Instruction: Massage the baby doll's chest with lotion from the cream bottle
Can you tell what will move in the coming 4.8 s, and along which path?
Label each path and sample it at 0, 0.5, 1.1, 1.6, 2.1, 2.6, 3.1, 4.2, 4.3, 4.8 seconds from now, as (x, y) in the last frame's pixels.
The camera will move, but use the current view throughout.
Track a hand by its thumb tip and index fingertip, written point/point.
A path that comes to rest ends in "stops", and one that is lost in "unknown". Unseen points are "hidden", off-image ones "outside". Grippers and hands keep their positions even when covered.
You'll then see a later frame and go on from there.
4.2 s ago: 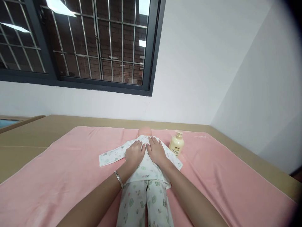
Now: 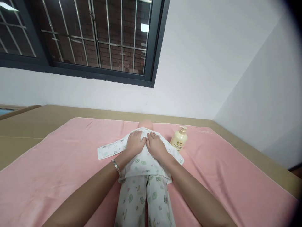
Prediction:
left hand: (144, 137)/(143, 132) (143, 137)/(143, 132) (143, 137)/(143, 132) (143, 137)/(140, 130) (142, 137)/(143, 136) (141, 137)/(142, 131) (141, 137)/(142, 132) (140, 137)/(141, 132) (140, 137)/(141, 132) (153, 137)/(156, 131)
right hand: (147, 139)/(147, 134) (148, 138)/(148, 131) (148, 138)/(148, 132) (147, 142)/(147, 141) (147, 138)/(147, 132) (145, 144)/(145, 139) (149, 137)/(148, 131) (145, 140)/(144, 133) (145, 140)/(144, 133) (158, 141)/(153, 136)

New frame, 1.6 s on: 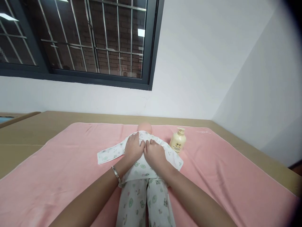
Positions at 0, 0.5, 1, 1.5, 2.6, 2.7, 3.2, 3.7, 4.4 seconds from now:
left hand: (141, 140)/(139, 133) (141, 140)/(142, 138) (140, 140)/(141, 134) (140, 140)/(141, 135) (139, 140)/(140, 135) (139, 140)/(140, 135) (151, 140)/(154, 133) (164, 120)/(170, 121) (140, 129)/(149, 127)
right hand: (146, 145)/(146, 144) (146, 141)/(145, 135) (144, 147)/(144, 142) (148, 140)/(146, 133) (144, 143)/(143, 136) (144, 143)/(143, 136) (156, 144)/(152, 138) (178, 131)/(175, 123) (171, 127)/(173, 130)

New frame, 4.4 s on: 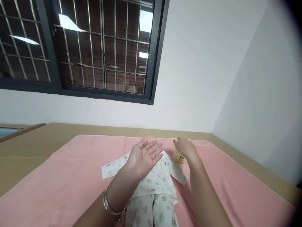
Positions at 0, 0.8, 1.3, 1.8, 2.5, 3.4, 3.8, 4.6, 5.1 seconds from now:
left hand: (149, 142)/(155, 140) (148, 147)/(159, 141) (130, 133)/(149, 127) unknown
right hand: (175, 140)/(176, 143) (135, 210)/(136, 163) (143, 172)/(142, 145) (145, 154)/(142, 142) (147, 154)/(147, 148) (152, 150)/(154, 145) (154, 156)/(152, 158) (151, 151)/(152, 145) (152, 154)/(152, 153)

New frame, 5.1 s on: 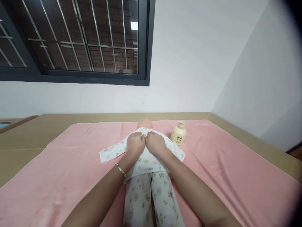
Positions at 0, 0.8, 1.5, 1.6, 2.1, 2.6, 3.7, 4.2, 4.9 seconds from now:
right hand: (147, 137)/(147, 136) (147, 140)/(145, 137) (146, 136)/(147, 131) (147, 136)/(147, 134) (147, 136)/(147, 136) (146, 136)/(147, 133) (146, 136)/(147, 130) (145, 137)/(145, 131) (143, 139)/(142, 130)

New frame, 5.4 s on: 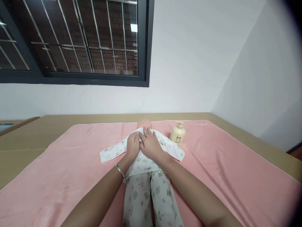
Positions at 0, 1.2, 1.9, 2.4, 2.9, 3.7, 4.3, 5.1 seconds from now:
left hand: (137, 133)/(142, 133) (168, 139)/(166, 129) (178, 124)/(171, 118) (174, 114)/(174, 114) unknown

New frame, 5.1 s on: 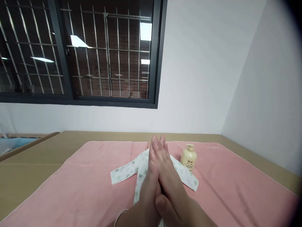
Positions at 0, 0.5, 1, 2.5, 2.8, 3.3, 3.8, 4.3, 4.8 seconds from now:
left hand: (150, 156)/(162, 147) (152, 165)/(161, 153) (145, 150)/(146, 135) (149, 153)/(153, 156) (150, 154)/(153, 157) (150, 155)/(152, 152) (152, 155)/(153, 151) stops
right hand: (154, 199)/(154, 150) (173, 188)/(172, 151) unknown

